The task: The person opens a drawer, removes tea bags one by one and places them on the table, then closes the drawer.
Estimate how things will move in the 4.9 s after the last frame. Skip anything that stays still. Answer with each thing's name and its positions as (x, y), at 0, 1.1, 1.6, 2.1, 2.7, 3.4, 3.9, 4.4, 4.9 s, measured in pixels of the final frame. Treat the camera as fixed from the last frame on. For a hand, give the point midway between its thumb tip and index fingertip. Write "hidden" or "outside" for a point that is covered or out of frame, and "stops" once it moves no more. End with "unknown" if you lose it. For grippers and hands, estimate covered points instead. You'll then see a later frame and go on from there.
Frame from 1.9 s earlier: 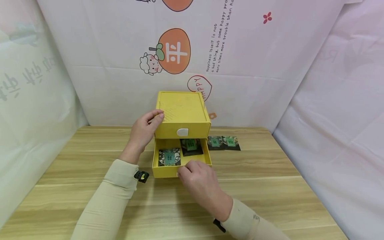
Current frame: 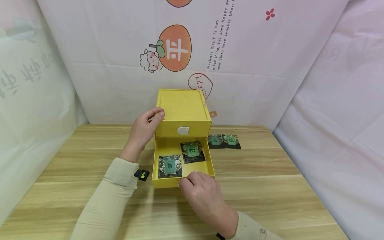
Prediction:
green and black tea bag: (193, 152) (193, 152) (193, 152) (186, 151) (188, 150) (184, 150) (181, 152) (181, 153) (180, 156)
right hand: (185, 184) (193, 158) (196, 157) (195, 156) (193, 157) (191, 159) stops

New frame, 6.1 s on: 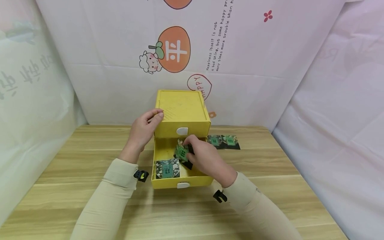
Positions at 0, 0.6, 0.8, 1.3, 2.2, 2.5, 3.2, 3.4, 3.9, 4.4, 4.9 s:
green and black tea bag: (184, 155) (189, 148) (192, 141) (208, 121) (234, 116) (237, 120) (243, 127) (244, 131) (248, 140) stops
right hand: (189, 149) (199, 144) (203, 139) (220, 120) (244, 117) (248, 120) (253, 129) (255, 132) (259, 140) (257, 141) (258, 143)

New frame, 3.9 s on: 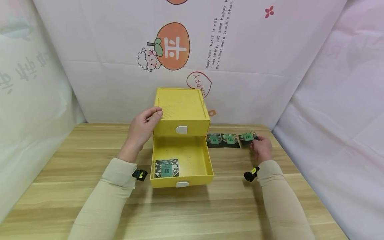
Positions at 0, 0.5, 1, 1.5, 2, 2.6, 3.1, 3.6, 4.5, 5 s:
right hand: (259, 139) (257, 139) (259, 142) (261, 143) (261, 143) (261, 142) (260, 134) (252, 121) (227, 117) (199, 135)

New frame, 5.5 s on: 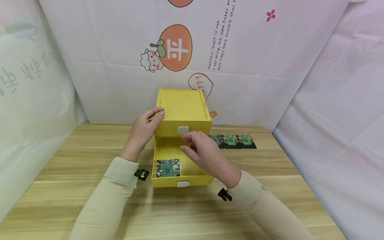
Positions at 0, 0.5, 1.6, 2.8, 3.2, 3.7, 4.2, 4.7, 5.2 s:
teal and black tea bag: (168, 169) (168, 169) (169, 168) (169, 168) (175, 159) (184, 144) (196, 135) (212, 127) (223, 127)
right hand: (186, 145) (180, 153) (175, 161) (178, 167) (182, 155) (192, 142) (203, 129) (221, 125) (234, 128)

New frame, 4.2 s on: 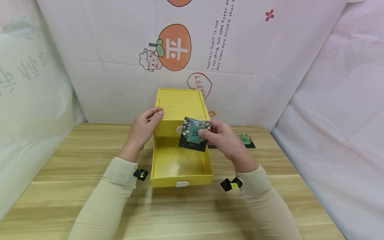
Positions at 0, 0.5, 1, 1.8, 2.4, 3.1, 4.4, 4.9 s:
teal and black tea bag: (195, 135) (212, 127) (222, 127) (222, 140) (218, 151) (218, 158) stops
right hand: (202, 129) (221, 125) (233, 127) (232, 138) (229, 149) (229, 156) stops

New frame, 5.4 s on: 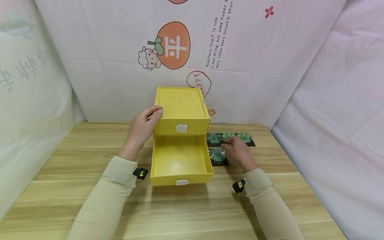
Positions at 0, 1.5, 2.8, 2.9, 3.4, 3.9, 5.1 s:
yellow plastic drawer: (181, 160) (181, 160) (181, 160) (181, 160) (181, 159) (182, 155) (182, 146)
right hand: (228, 144) (206, 146) (184, 181) (185, 180) (185, 181) (186, 173) (183, 161)

